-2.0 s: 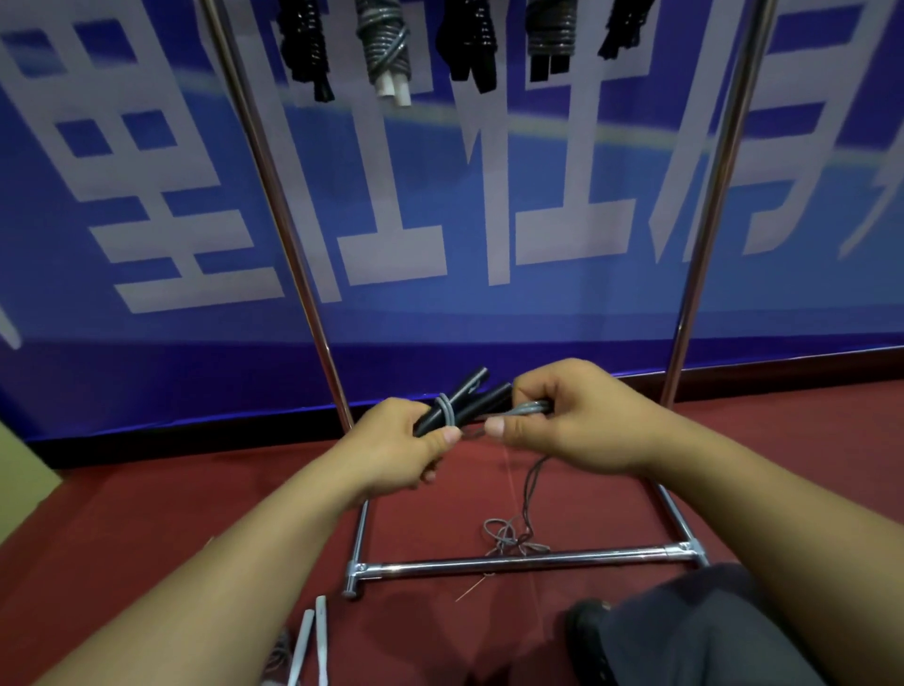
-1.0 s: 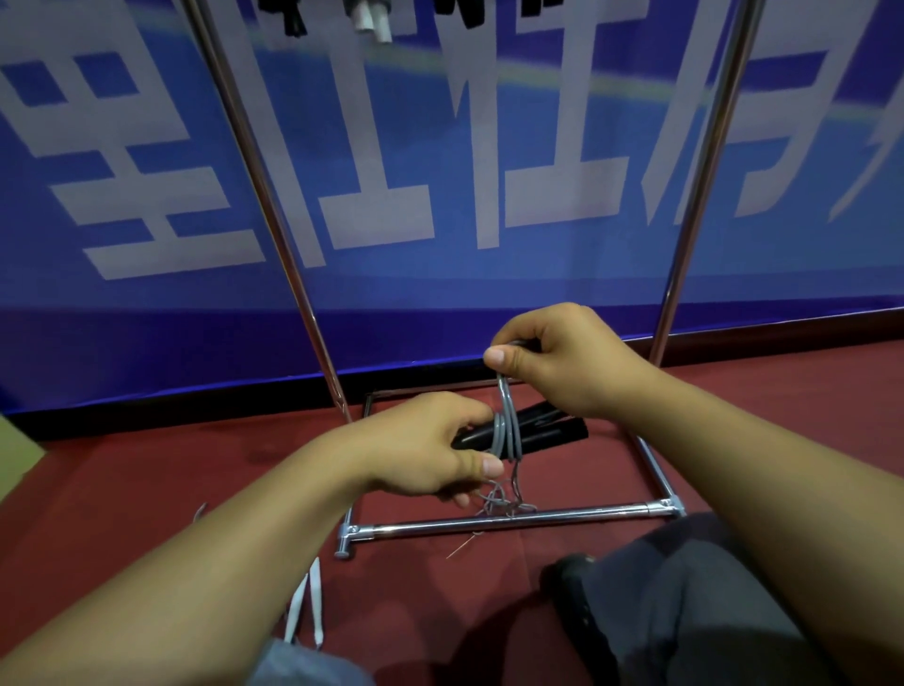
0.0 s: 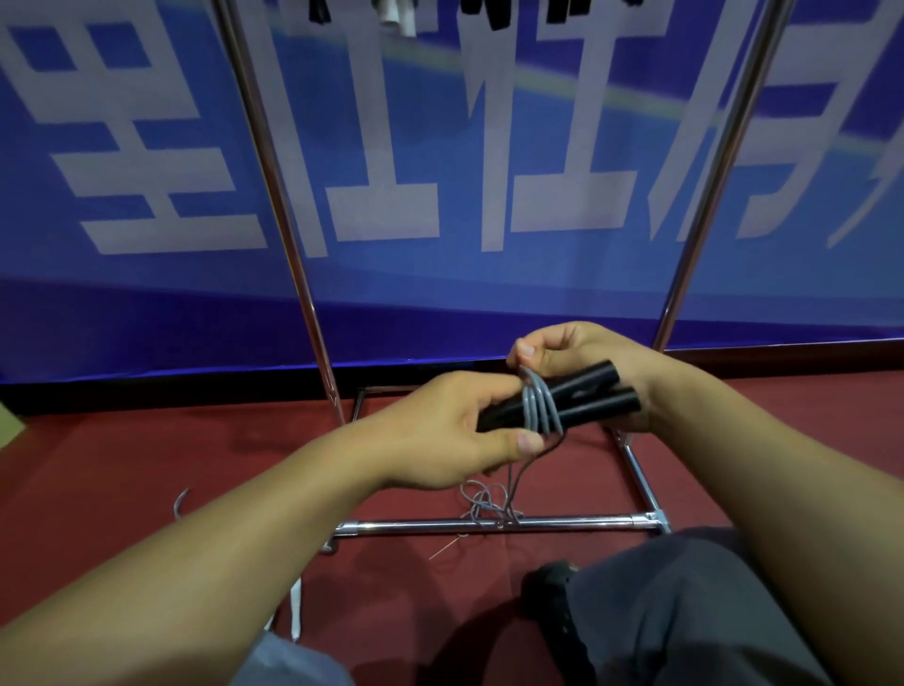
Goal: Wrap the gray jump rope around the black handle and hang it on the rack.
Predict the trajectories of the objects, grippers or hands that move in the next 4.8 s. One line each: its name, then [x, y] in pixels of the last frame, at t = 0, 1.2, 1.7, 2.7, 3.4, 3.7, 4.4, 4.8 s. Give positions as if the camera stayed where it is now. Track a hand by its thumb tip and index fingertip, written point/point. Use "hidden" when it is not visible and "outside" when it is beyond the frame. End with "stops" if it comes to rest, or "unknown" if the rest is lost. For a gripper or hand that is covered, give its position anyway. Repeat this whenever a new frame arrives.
gray jump rope with black handles: [542, 405] [427, 314] [449, 347] [498, 401] [522, 445] [517, 432] [516, 426] [525, 412]
left hand: [545, 440]/[549, 426] [437, 328]/[437, 340] [454, 365]/[452, 369] [495, 429]/[462, 425] [519, 474]/[524, 444] [519, 460]/[479, 458] [510, 456]/[468, 450] [522, 440]/[526, 436]
right hand: [511, 350]/[509, 371] [517, 324]/[544, 349] [489, 364]/[506, 371] [494, 360]/[515, 351] [476, 395]/[478, 384] [483, 374]/[493, 364] [506, 357]/[513, 355] [498, 366]/[520, 403]

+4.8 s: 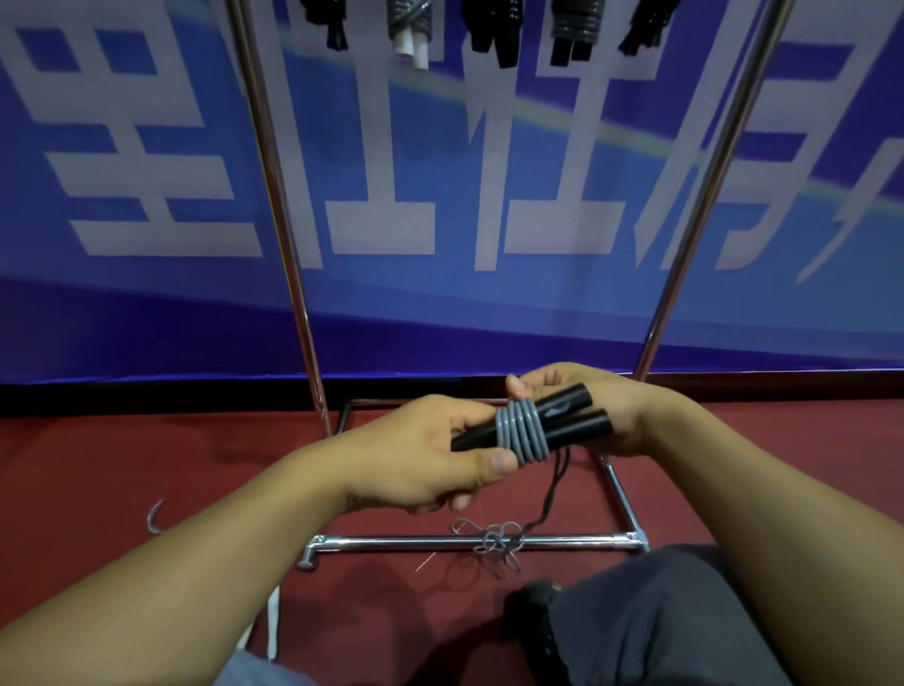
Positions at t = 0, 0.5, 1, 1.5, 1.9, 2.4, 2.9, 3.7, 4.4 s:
gray jump rope with black handles: [523, 430] [429, 310] [426, 313] [411, 330] [414, 343] [449, 390] [488, 424] [507, 445] [445, 316]
left hand: [520, 457]/[523, 453] [440, 322]/[454, 339] [436, 325]/[444, 341] [413, 345]/[410, 363] [414, 358]/[406, 379] [446, 406]/[441, 413] [481, 443]/[471, 454] [499, 470]/[489, 473] [443, 336]/[455, 348]
right hand: [498, 385]/[516, 421] [501, 362]/[508, 365] [517, 359]/[524, 373] [498, 387]/[520, 405] [507, 343]/[525, 385] [485, 378]/[507, 391] [495, 358]/[514, 374] [484, 371]/[513, 397] [494, 350]/[492, 392]

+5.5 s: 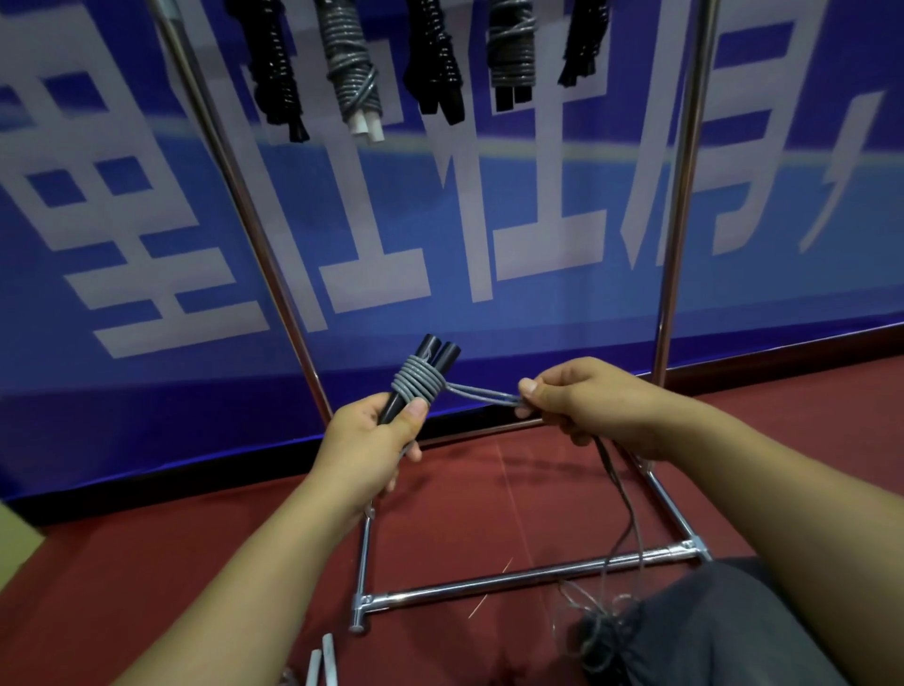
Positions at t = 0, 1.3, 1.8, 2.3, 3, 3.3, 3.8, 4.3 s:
gray jump rope with black handles: [417, 380] [482, 448] [496, 452] [508, 456] [481, 387] [427, 361] [426, 381] [437, 386]
left hand: [417, 395]/[426, 407] [480, 466]/[474, 479] [492, 476]/[485, 475] [497, 483]/[477, 479] [480, 418]/[484, 423] [432, 381]/[447, 399] [430, 397]/[437, 420] [435, 404]/[438, 428]
right hand: [514, 383]/[519, 419] [493, 407]/[507, 431] [495, 398]/[523, 417] [499, 403]/[507, 406] [502, 385]/[500, 418] [509, 363]/[504, 403] [520, 396]/[527, 409] [539, 405]/[539, 424]

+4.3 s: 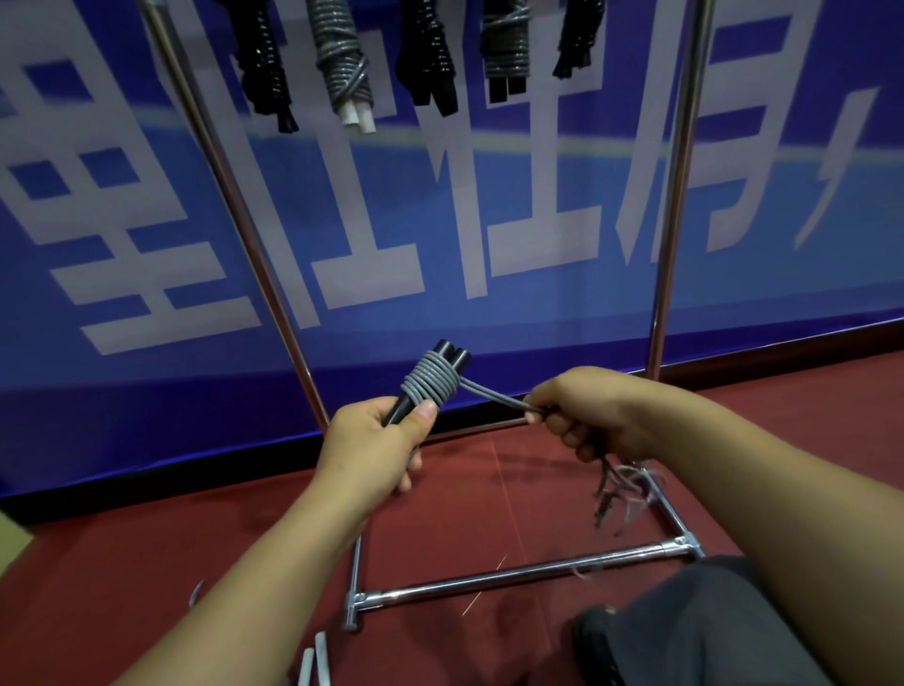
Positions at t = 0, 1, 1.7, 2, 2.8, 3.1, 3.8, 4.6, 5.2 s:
gray jump rope with black handles: [429, 382] [421, 394] [478, 463] [490, 469] [507, 468] [514, 447] [448, 365] [419, 376] [429, 394]
left hand: [427, 401]/[430, 425] [417, 407]/[403, 430] [469, 486]/[459, 490] [486, 497]/[472, 497] [488, 505]/[490, 489] [490, 494]/[503, 467] [450, 404]/[462, 400] [415, 407]/[408, 417] [422, 421]/[416, 427]
right hand: [532, 401]/[532, 421] [514, 395]/[535, 434] [491, 414]/[514, 428] [498, 400]/[519, 418] [496, 404]/[515, 417] [484, 394]/[500, 428] [458, 390]/[471, 420] [448, 444]/[449, 465] [469, 433]/[498, 459]

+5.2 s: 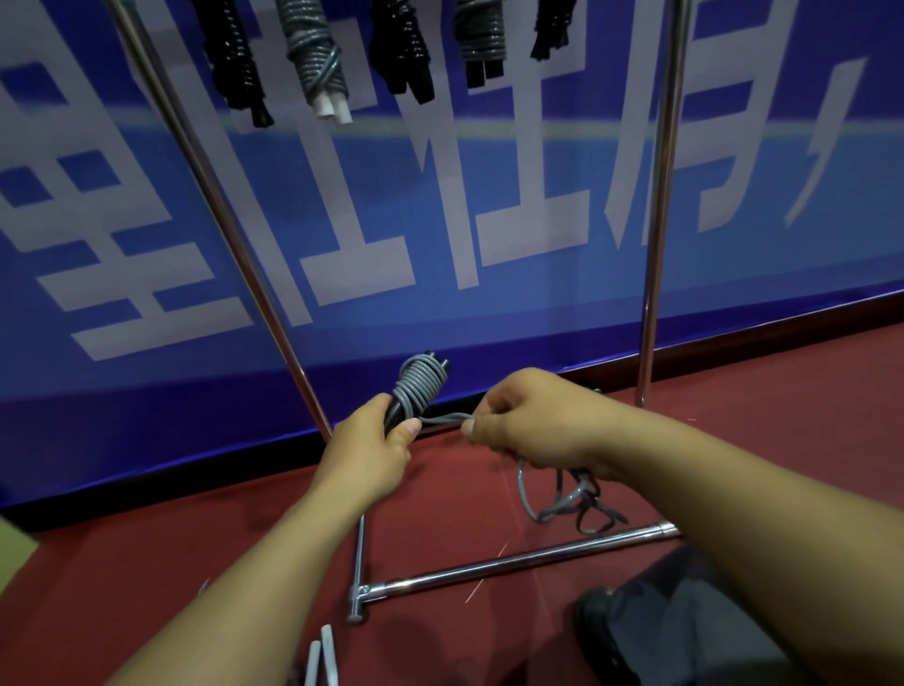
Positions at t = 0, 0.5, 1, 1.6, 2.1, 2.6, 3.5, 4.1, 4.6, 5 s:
gray jump rope with black handles: [417, 386] [456, 442] [509, 471] [536, 484] [559, 472] [536, 422] [441, 363] [408, 350] [359, 361] [396, 361]
left hand: [412, 413]/[406, 419] [446, 464]/[450, 458] [495, 496]/[493, 496] [513, 517]/[515, 514] [528, 505]/[540, 491] [510, 473]/[525, 452] [439, 404]/[443, 426] [414, 386]/[419, 385] [371, 389]/[376, 403] [405, 393]/[408, 402]
right hand: [456, 423]/[487, 448] [480, 411]/[497, 430] [478, 392]/[491, 405] [482, 409]/[508, 400] [505, 394]/[532, 397] [510, 390]/[527, 394] [468, 416]/[500, 434] [485, 419]/[477, 439] [527, 412]/[560, 414] [590, 365]/[571, 353]

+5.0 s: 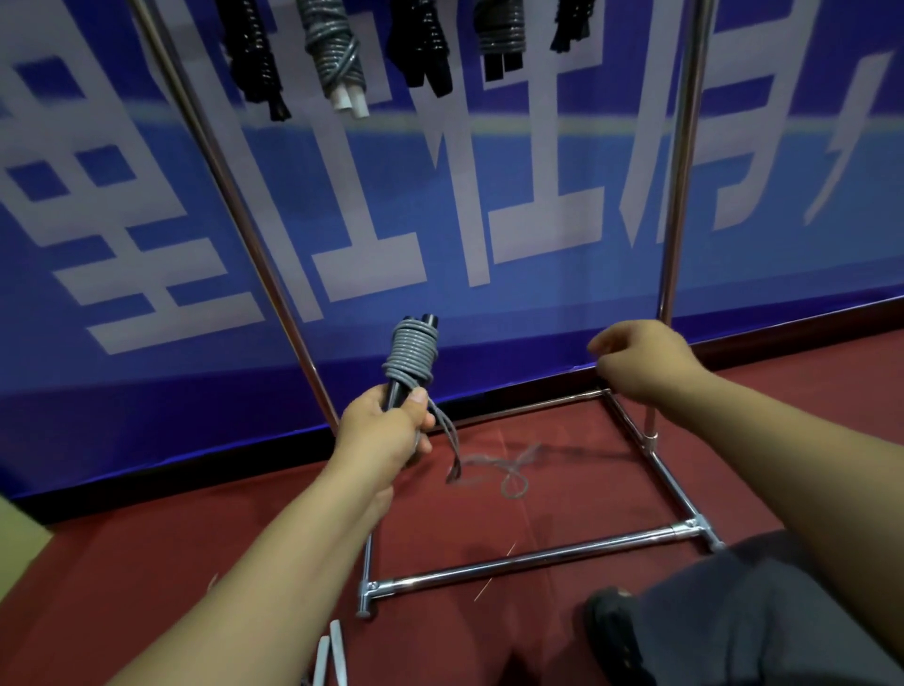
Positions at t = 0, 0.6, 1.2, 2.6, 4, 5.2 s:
gray jump rope with black handles: [411, 356] [445, 350] [452, 354] [488, 422] [550, 487] [553, 490]
left hand: [419, 389]/[423, 398] [453, 384]/[460, 396] [446, 386]/[449, 398] [475, 447]/[472, 435] [511, 510]/[507, 508] [508, 518]/[512, 508]
right hand: [606, 363]/[587, 350] [475, 408]/[474, 427] [491, 392]/[497, 416] [504, 392]/[517, 404] [516, 421]/[536, 405] [502, 413]/[527, 396]

